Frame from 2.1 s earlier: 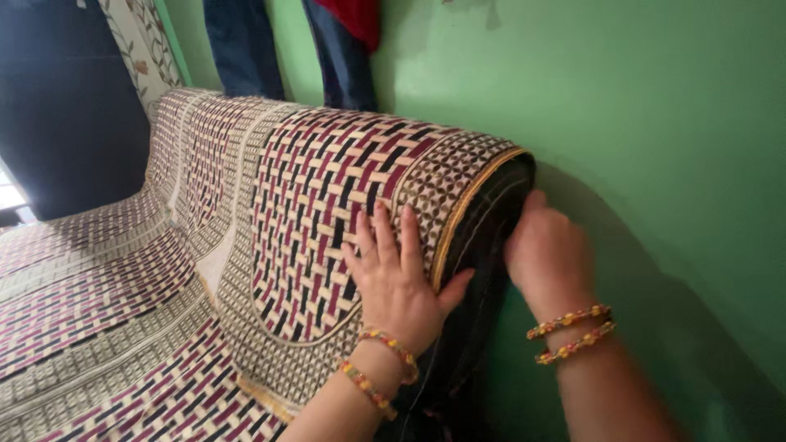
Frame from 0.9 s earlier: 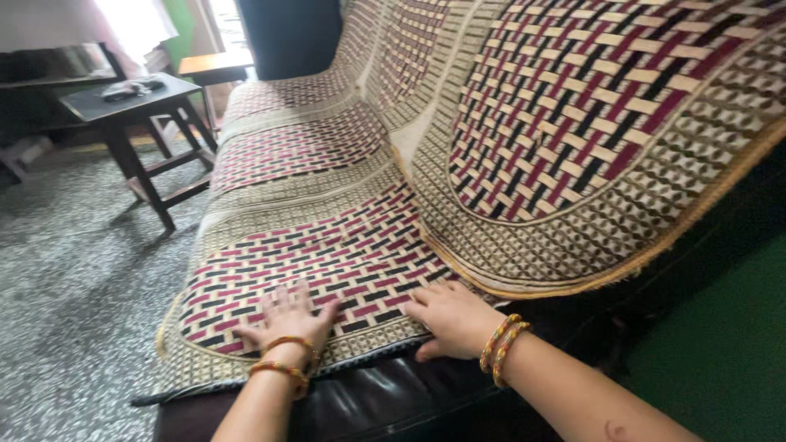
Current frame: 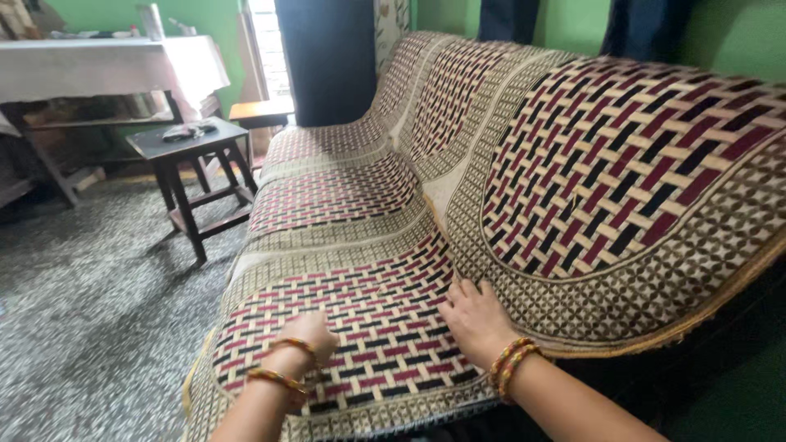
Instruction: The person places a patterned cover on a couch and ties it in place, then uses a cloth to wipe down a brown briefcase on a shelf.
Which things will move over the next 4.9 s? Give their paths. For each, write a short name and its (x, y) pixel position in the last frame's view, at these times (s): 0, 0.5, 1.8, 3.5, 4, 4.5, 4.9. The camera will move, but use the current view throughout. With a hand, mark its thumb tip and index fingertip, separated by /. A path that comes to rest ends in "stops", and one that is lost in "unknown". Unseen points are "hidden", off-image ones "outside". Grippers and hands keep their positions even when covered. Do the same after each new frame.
patterned backrest cover: (491, 135) (485, 127) (502, 157) (498, 174) (513, 197) (550, 126) (548, 26)
patterned seat cover: (332, 233) (324, 215) (329, 230) (326, 240) (327, 197) stops
left hand: (325, 338)/(319, 338) (452, 283)/(455, 288) (490, 339)/(472, 307) (478, 277)/(443, 248) (629, 173)/(601, 137) (672, 60)/(662, 63) (669, 66)/(659, 59)
right hand: (452, 328)/(449, 312) (477, 320)/(482, 299) (493, 342)/(488, 299) (613, 170)/(642, 156) unknown

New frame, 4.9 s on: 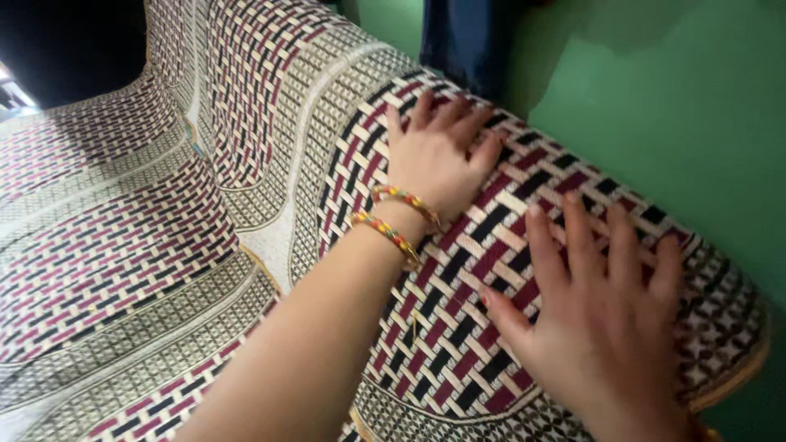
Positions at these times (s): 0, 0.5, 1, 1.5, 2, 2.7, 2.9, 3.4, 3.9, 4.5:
patterned backrest cover: (313, 166) (255, 39) (244, 23) (246, 7) outside outside outside outside outside outside
left hand: (497, 142)/(486, 109) (481, 155)/(485, 119) (482, 150)/(484, 117) (481, 154)/(483, 121) (485, 160)/(486, 125) (364, 89)/(366, 60) (361, 69)/(360, 45) (368, 65)/(361, 42) (365, 69)/(357, 49) (330, 116)/(360, 74)
right hand: (493, 291)/(544, 215) (474, 141)/(494, 118) (476, 141)/(495, 118) (478, 143)/(498, 117) (487, 142)/(506, 116) (483, 146)/(504, 111) (482, 152)/(501, 117) (483, 154)/(505, 117) (411, 112)/(448, 91) (339, 52)/(366, 40)

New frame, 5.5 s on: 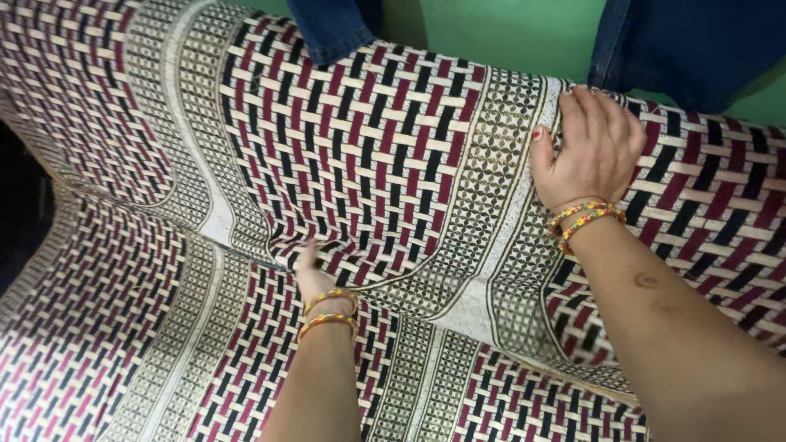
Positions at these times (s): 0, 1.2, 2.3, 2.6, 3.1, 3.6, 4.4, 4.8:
patterned backrest cover: (356, 166) (317, 164) (179, 94) (181, 113) (146, 102) (151, 87) (152, 90) (143, 101)
left hand: (312, 246)/(318, 263) (176, 206)/(184, 217) (40, 190)/(70, 193) (42, 231)/(61, 232) (62, 54)/(15, 36) outside outside outside
right hand: (545, 132)/(568, 101) (299, 75)/(337, 56) (131, 9)/outside (136, 10)/outside (129, 9)/outside (119, 3)/outside (119, 3)/outside (92, 4)/outside

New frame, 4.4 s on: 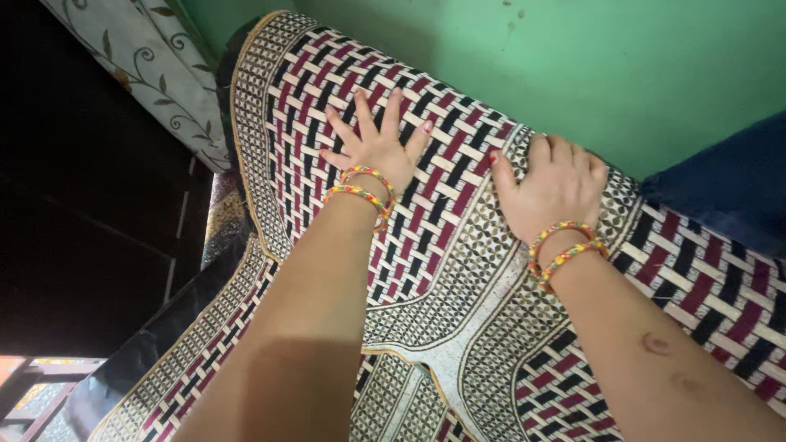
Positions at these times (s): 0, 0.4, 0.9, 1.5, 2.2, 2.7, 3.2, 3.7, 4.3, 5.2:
patterned backrest cover: (479, 246) (473, 258) (411, 219) (382, 218) (388, 209) (376, 181) (399, 201) (495, 289) (670, 432) outside
patterned seat cover: (387, 399) (387, 399) (387, 399) (309, 367) (208, 281) stops
left hand: (431, 129)/(399, 93) (420, 129)/(393, 93) (341, 155)/(354, 116) (258, 239)/(249, 234) (218, 117)/(207, 111) (291, 72)/(277, 34) (286, 78)/(255, 33) (280, 285)/(271, 244) outside/(412, 409) outside
right hand: (499, 158)/(537, 146) (462, 149)/(494, 135) (363, 108)/(391, 83) (393, 128)/(404, 106) (382, 124)/(399, 99) (365, 110)/(393, 86) (363, 108)/(390, 78) (369, 170)/(393, 122) outside outside

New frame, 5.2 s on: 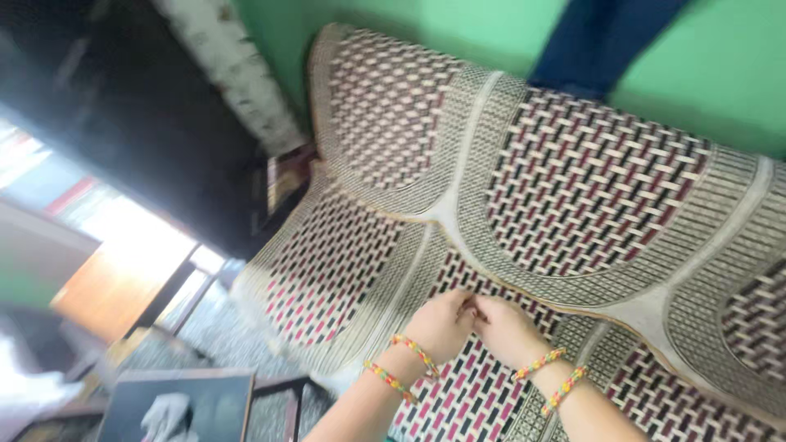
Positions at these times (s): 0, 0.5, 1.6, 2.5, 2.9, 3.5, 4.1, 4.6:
left hand: (468, 312)/(470, 302) (353, 422)/(354, 401) outside unknown
right hand: (472, 318)/(466, 310) (363, 407)/(369, 399) outside unknown

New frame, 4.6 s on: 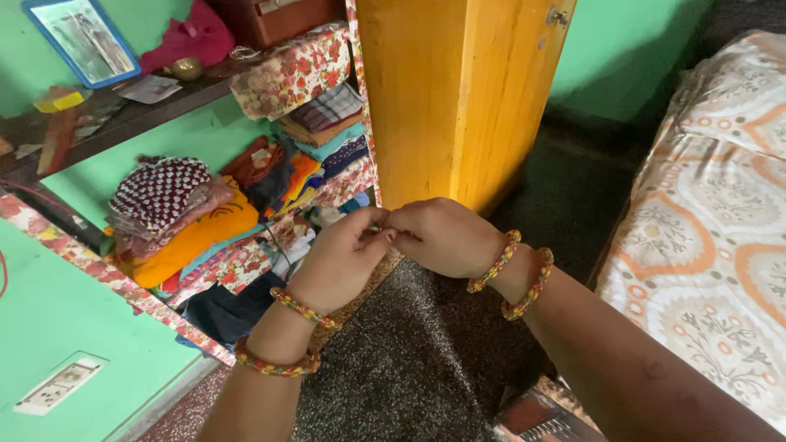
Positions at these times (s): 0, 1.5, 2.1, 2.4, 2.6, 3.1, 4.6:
blue-framed mirror: (81, 41) (81, 41) (81, 41) (81, 41) (81, 41) (81, 41) (42, 46)
left hand: (392, 238)/(390, 226) (343, 28)/(346, 24) outside outside outside outside (114, 42)/(62, 43)
right hand: (395, 243)/(389, 236) (350, 29)/(349, 30) outside outside outside outside outside

